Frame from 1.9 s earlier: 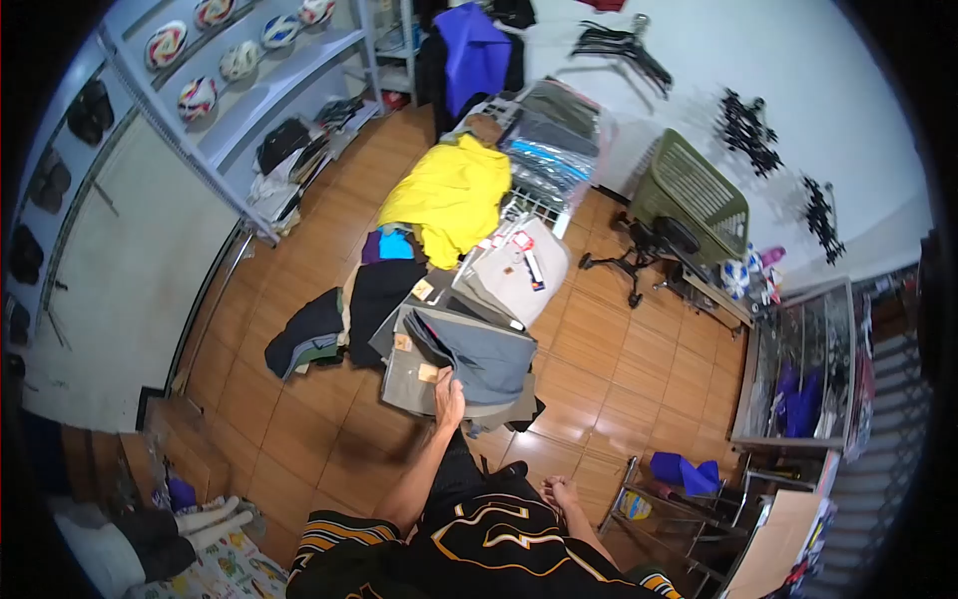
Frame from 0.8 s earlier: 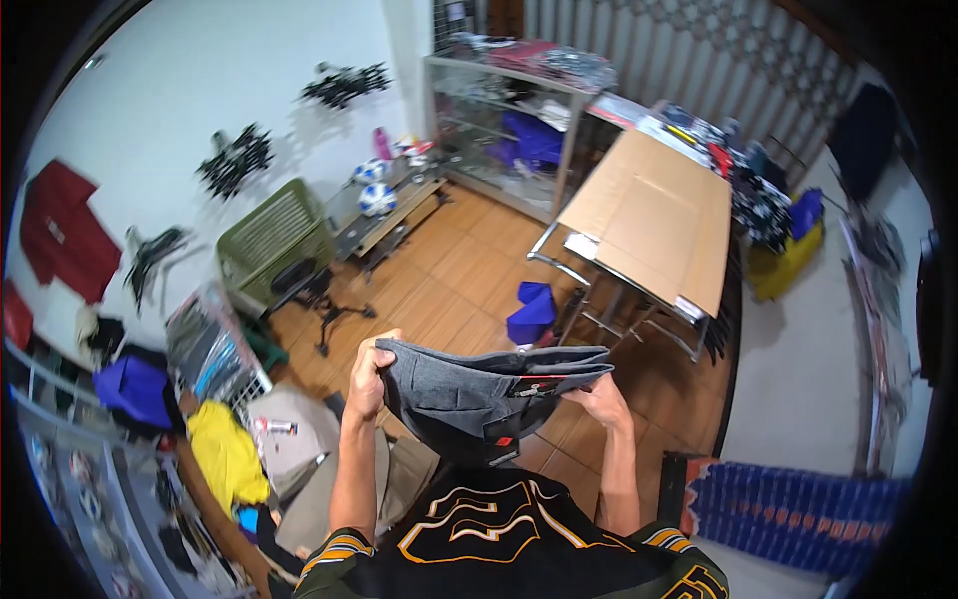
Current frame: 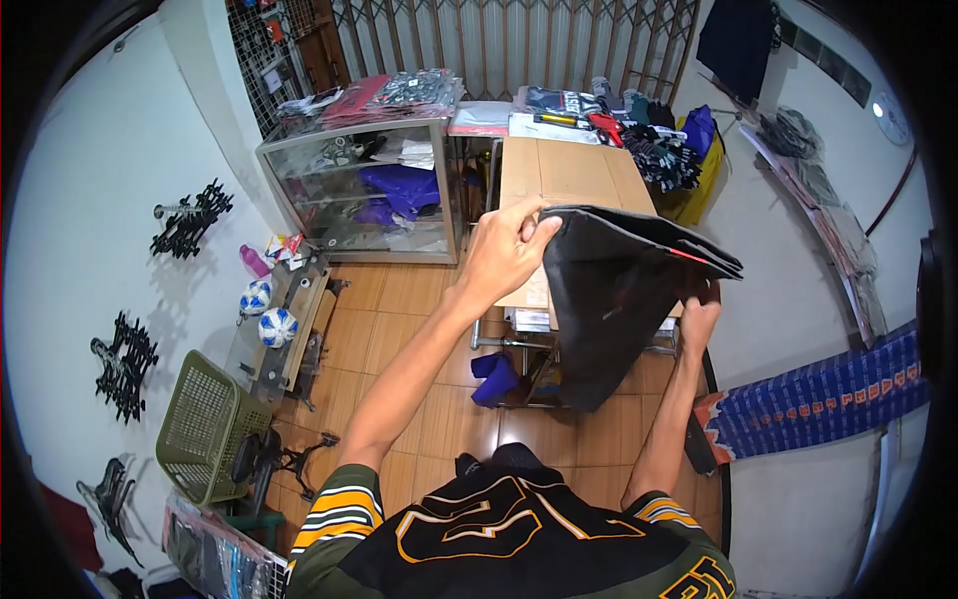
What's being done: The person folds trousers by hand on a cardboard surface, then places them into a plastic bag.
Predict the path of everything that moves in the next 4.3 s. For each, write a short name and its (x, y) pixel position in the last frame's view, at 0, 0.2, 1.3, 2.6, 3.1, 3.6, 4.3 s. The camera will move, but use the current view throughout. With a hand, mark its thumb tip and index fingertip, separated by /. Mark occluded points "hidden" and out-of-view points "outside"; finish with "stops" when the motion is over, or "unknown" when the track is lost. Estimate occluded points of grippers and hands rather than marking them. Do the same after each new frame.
grey trousers: (617, 297) (602, 279) (590, 281) (589, 284) (583, 260) (576, 223) (579, 233)
left hand: (551, 223)/(539, 221) (538, 200)/(535, 202) (548, 227)/(547, 218) (579, 233)/(585, 226) (576, 200)/(586, 198) (562, 148)/(568, 144) (558, 138)/(563, 133)
right hand: (689, 284)/(696, 267) (648, 264)/(672, 248) (595, 257)/(614, 248) (557, 298)/(558, 304) (571, 297)/(577, 305) (575, 249)/(592, 268) unknown

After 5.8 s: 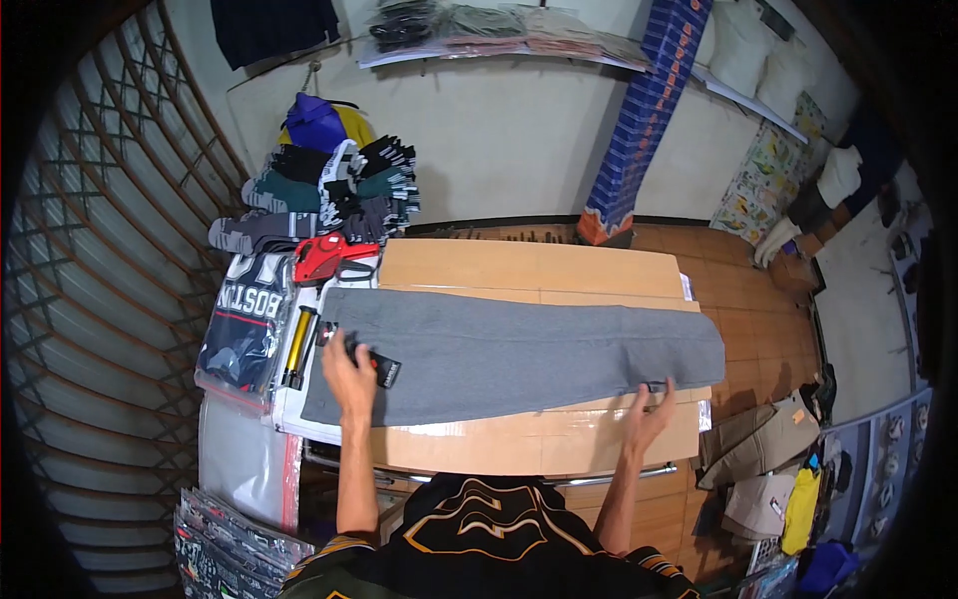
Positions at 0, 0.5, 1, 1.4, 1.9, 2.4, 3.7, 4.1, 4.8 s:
grey trousers: (512, 355) (539, 355) (539, 355) (562, 350) (549, 343) (374, 371) (427, 354) (444, 357) (523, 362)
cardboard folding board with flap: (606, 299) (606, 299) (643, 395) (650, 390) (663, 362) (450, 294) (640, 345) stops
left hand: (361, 349)/(340, 331) (564, 391)/(552, 320) (545, 405)/(544, 315) unknown
right hand: (639, 388)/(664, 378) (694, 397)/(711, 396) (720, 391)/(719, 392) (723, 382)/(724, 372) (631, 384)/(637, 376) (494, 411)/(514, 377) (538, 364)/(547, 361) (548, 350)/(554, 351) (630, 354)/(639, 353)

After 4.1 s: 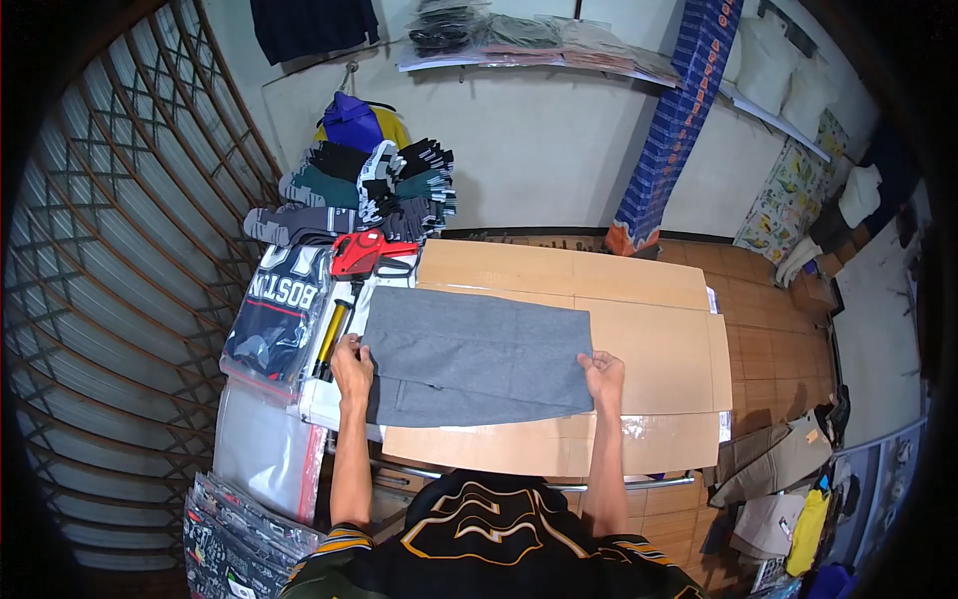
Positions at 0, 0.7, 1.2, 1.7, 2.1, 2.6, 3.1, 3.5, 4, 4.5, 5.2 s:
grey trousers: (476, 358) (554, 366) (558, 364) (559, 366) (566, 365) (575, 365) (575, 365) (582, 361) (565, 361) (476, 419) (506, 365)
cardboard folding board with flap: (653, 359) (653, 359) (653, 359) (653, 359) (653, 359) (653, 359) (674, 364) (685, 351) (686, 324) (460, 338) (684, 323)
left hand: (363, 349)/(354, 338) (454, 356)/(442, 340) (459, 358)/(444, 345) (460, 358)/(441, 345) (525, 361)/(515, 327) (584, 386)/(568, 313) (605, 352)/(565, 306) unknown
right hand: (580, 355)/(585, 356) (657, 362)/(665, 362) (660, 362)/(670, 360) (661, 363)/(670, 361) (669, 361)/(675, 362) (710, 401)/(731, 402) (743, 401)/(750, 406) (740, 390)/(740, 387) (677, 408)/(662, 405) (511, 425)/(525, 383) (611, 404)/(600, 424)

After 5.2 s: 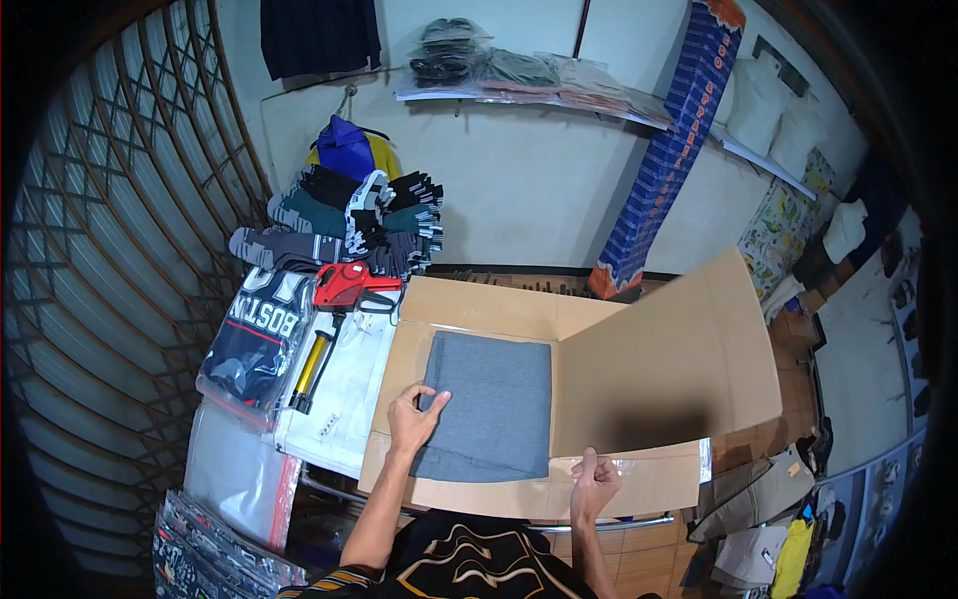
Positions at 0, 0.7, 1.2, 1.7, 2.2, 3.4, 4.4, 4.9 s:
grey trousers: (486, 407) (488, 408) (486, 409) (487, 390) (501, 390) (501, 387) (493, 385) (493, 385)
cardboard folding board with flap: (666, 367) (633, 403) stops
left hand: (445, 393)/(430, 398) (439, 394)/(429, 394) (432, 386)/(431, 370) (468, 345)/(479, 331) (508, 339)/(516, 324) (472, 401)/(461, 370) (283, 486)/(280, 484) (263, 493)/(259, 488)
right hand: (592, 449)/(581, 468) (542, 424)/(551, 414) (509, 391)/(516, 370) (514, 421)/(538, 400) (521, 447)/(548, 426) (516, 367)/(546, 341) stops

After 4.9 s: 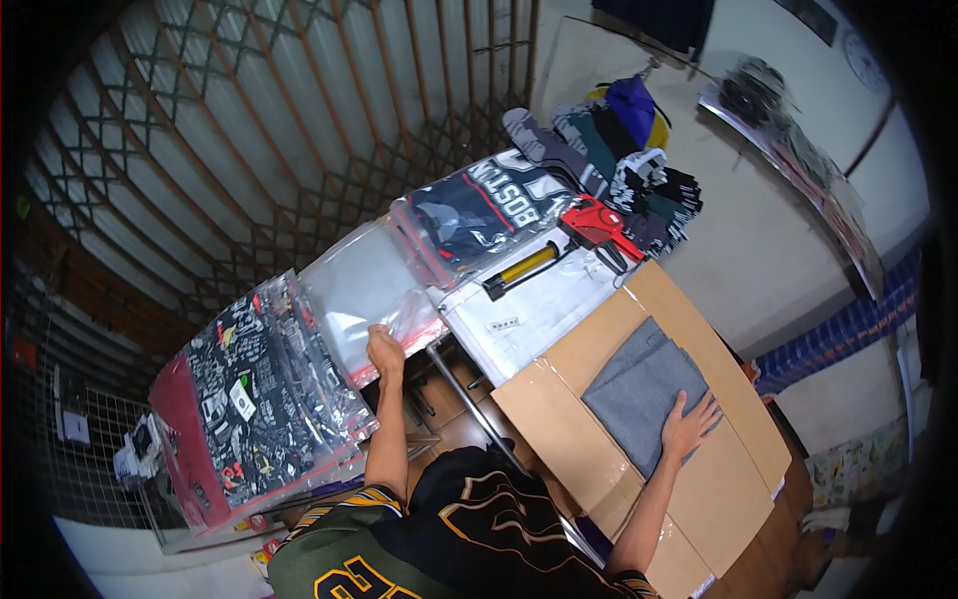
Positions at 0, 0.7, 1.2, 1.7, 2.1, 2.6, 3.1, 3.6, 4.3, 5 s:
clear plastic bag with red strip: (370, 295) (482, 337) (676, 456) (718, 521) (772, 530) (774, 557) (764, 549) (768, 550) (750, 547) (740, 533)
left hand: (383, 332)/(382, 327) (504, 342)/(504, 329) (681, 472)/(686, 456) (700, 540)/(716, 528) (712, 549)/(725, 543) (768, 501)/(772, 497) (780, 502)/(780, 496) (782, 498)/(782, 492) (761, 474)/(763, 469) (737, 435)/(740, 431)
right hand: (683, 394)/(712, 391) (681, 401)/(714, 396) (706, 474)/(739, 455) (745, 518)/(751, 507) (755, 568)/(761, 563) (738, 590)/(741, 589) (726, 575)/(727, 577) (719, 578)/(720, 582) (697, 557)/(693, 560) (668, 520)/(663, 525)

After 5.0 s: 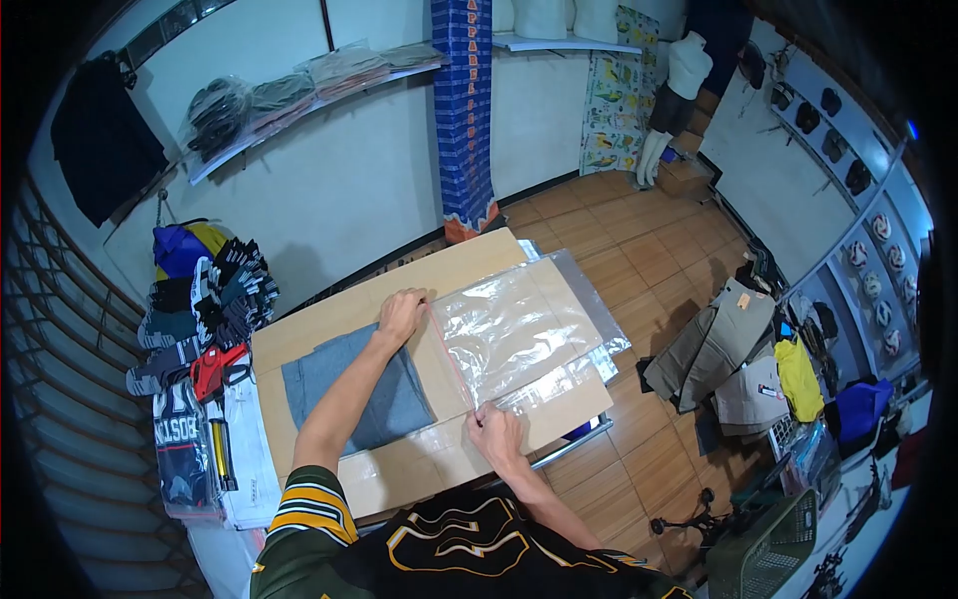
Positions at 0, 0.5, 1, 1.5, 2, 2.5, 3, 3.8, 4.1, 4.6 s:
grey trousers: (356, 389) (353, 393) (369, 386) (393, 371) (391, 372) (399, 367) (405, 368) (467, 357) (495, 339) (541, 317)
left hand: (425, 306)/(423, 301) (391, 350)/(385, 326) (419, 370)/(415, 337) (446, 348)/(439, 317) (441, 427)/(439, 388) (446, 407)/(441, 367) (401, 420)/(372, 372) (433, 433)/(424, 376) (464, 415)/(455, 361) (515, 386)/(504, 332)
right hand: (474, 415)/(481, 419) (471, 392)/(481, 384) (464, 355)/(473, 361) (466, 378)/(471, 379) (477, 410)/(482, 409) (472, 408)/(478, 405) (468, 407)/(478, 410) (500, 407)/(507, 411) (519, 397)/(524, 400) (575, 372)/(577, 375)

